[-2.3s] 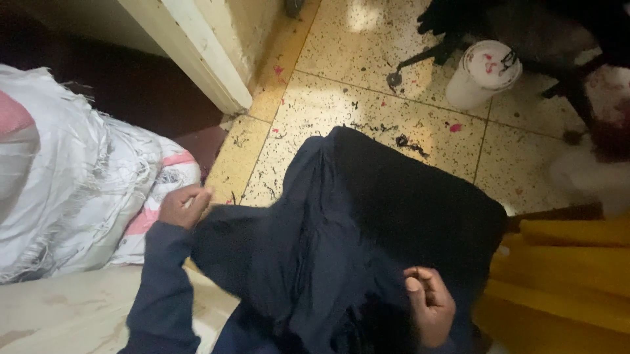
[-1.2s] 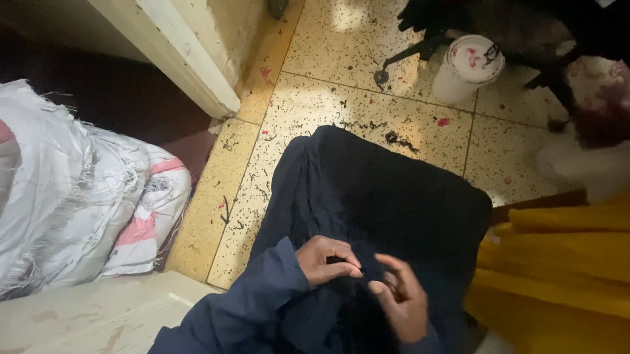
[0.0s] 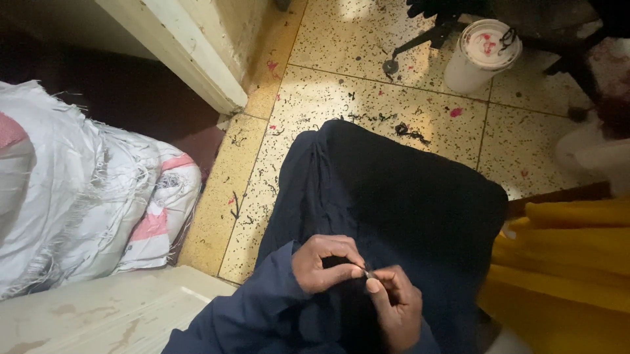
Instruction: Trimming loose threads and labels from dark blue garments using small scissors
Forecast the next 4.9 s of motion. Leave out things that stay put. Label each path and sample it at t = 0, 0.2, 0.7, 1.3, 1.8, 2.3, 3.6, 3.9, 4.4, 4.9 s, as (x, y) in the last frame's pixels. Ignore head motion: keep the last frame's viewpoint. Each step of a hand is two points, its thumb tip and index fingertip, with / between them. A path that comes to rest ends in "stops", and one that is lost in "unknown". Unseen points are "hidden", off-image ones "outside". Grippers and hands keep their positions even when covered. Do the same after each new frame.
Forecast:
dark blue garment: (364, 234) (364, 234) (365, 234) (361, 230) (360, 229) (352, 234) (363, 230) (359, 228) (361, 228) (345, 231)
small thread scissors: (372, 277) (372, 278) (403, 275) (340, 283) (345, 290) (413, 269) (355, 279) (351, 276) (354, 282) (386, 278)
left hand: (362, 270)/(365, 271) (361, 273)/(365, 275) (320, 267)/(324, 272) (322, 276)/(329, 283) (326, 280)/(331, 289) (216, 211)/(215, 210) (351, 251)/(350, 258) (346, 251)/(346, 259) (341, 244)/(341, 252) (248, 195)/(243, 194)
right hand: (368, 279)/(366, 285) (367, 280)/(365, 286) (403, 276)/(393, 277) (332, 291)/(337, 283) (339, 292)/(342, 290) (404, 270)/(399, 264) (351, 279)/(354, 287) (345, 276)/(348, 288) (346, 284)/(350, 287) (377, 283)/(380, 273)

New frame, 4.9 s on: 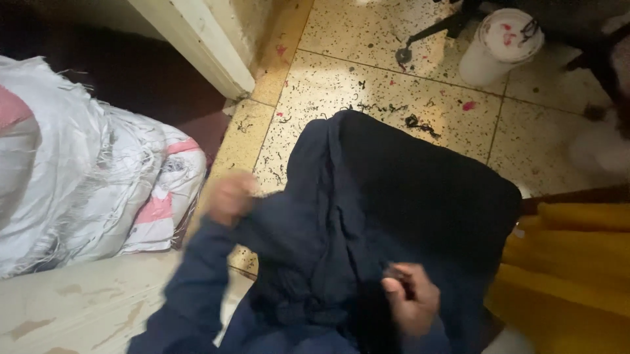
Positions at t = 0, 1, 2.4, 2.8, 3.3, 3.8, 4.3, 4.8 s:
dark blue garment: (354, 226) (377, 228) (388, 221) (386, 220) (389, 220) (389, 221) (371, 233) (378, 224)
small thread scissors: (397, 276) (431, 269) (409, 282) (407, 284) (408, 287) (407, 289) (462, 290) (411, 287)
left hand: (258, 185)/(253, 184) (371, 236)/(374, 223) (399, 268)/(401, 272) (393, 272)/(398, 275) (395, 274)/(401, 278) (392, 278)/(402, 280) (235, 185)/(240, 197) (312, 264)/(317, 251)
right hand: (387, 280)/(391, 271) (418, 258)/(417, 259) (401, 287)/(399, 286) (398, 285)/(399, 288) (402, 291)/(405, 290) (401, 290)/(405, 294) (456, 290)/(454, 287) (401, 281)/(397, 278)

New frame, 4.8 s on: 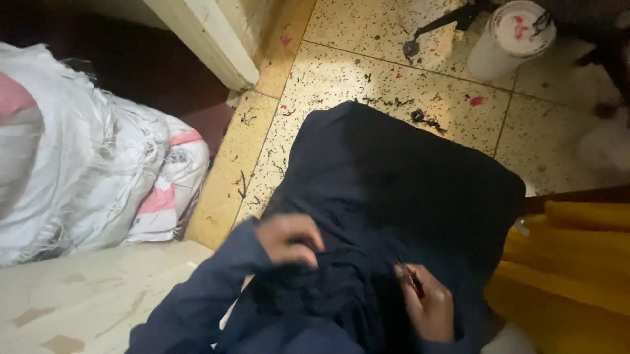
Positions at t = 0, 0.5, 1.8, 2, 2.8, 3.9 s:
dark blue garment: (379, 216) (388, 204) (406, 202) (409, 205) (403, 207) (398, 207)
small thread scissors: (411, 280) (448, 308) (468, 313) (459, 322) (432, 321) (429, 313)
left hand: (311, 257)/(317, 243) (293, 221)/(305, 215) (406, 280)/(400, 284) (406, 273)/(402, 272) (403, 300)/(407, 282) (403, 304)/(405, 284)
right hand: (402, 275)/(398, 271) (423, 315)/(437, 287) (446, 297)/(448, 294) (429, 309)/(445, 291) (423, 332)/(425, 318) (414, 315)/(429, 313)

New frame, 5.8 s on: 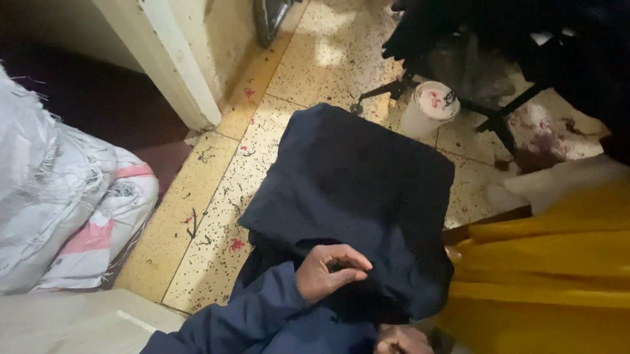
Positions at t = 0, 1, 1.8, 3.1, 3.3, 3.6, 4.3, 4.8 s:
dark blue garment: (352, 206) (361, 199) (353, 201) (358, 205) (358, 206) (355, 206) (355, 253) (363, 207)
small thread scissors: hidden (397, 300) (396, 308) (386, 283) (398, 280) (398, 279) (400, 282) (401, 284)
left hand: (364, 276)/(368, 268) (368, 280)/(375, 272) (354, 257)/(359, 261) (368, 262)/(367, 272) (361, 258)/(364, 270) (358, 264)/(358, 267) (388, 320)/(388, 323) (371, 272)/(366, 283)
right hand: (386, 346)/(384, 349) (388, 299)/(393, 296) (375, 286)/(384, 294) (371, 285)/(373, 287) (381, 282)/(380, 290) (381, 283)/(380, 286) (393, 310)/(392, 307) (390, 288)/(388, 284)

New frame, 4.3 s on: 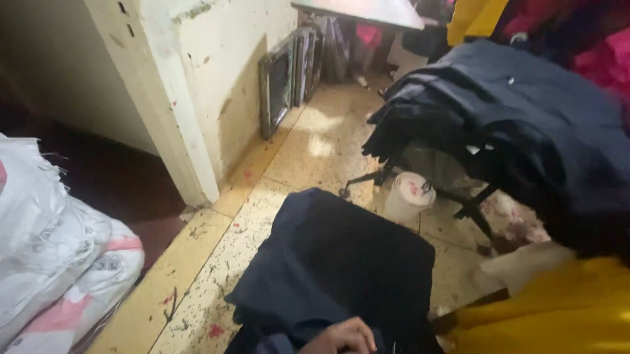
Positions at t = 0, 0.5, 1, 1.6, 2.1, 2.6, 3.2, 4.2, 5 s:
dark blue garment: (340, 270) (337, 224) (343, 222) (345, 227) (343, 224) (343, 223) (336, 224) (322, 227) (322, 229)
small thread scissors: (380, 297) (383, 299) (394, 305) (392, 313) (387, 320) (372, 312) (304, 302) (319, 292) (333, 300)
left hand: (368, 340)/(369, 343) (341, 294)/(338, 305) outside (293, 270)/(269, 277) (294, 269)/(280, 254) (287, 254)/(288, 249) (279, 248)/(279, 256) (282, 248)/(293, 258) (283, 249)/(292, 249)
right hand: (382, 325)/(382, 321) (372, 304)/(370, 300) (380, 308)/(380, 316) (379, 305)/(377, 307) (383, 317)/(378, 313) (369, 316)/(364, 300) (311, 292)/(307, 291) (314, 287)/(311, 281) (310, 287)/(309, 297)

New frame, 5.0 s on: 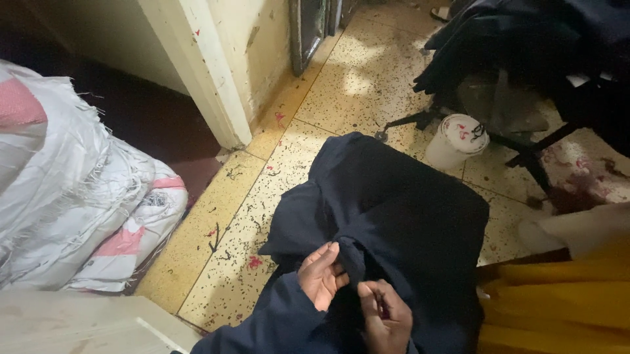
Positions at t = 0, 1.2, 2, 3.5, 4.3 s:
small thread scissors: (382, 305) (379, 299) (367, 285) (363, 289) (377, 276)
left hand: (335, 245)/(343, 247) (342, 256)/(340, 266) (346, 269)/(345, 276) (332, 253)/(332, 259) (346, 251)/(347, 263)
right hand: (361, 287)/(358, 297) (360, 300)/(370, 289) (356, 288)/(369, 281) (344, 285)/(362, 269) (362, 280)/(358, 280)

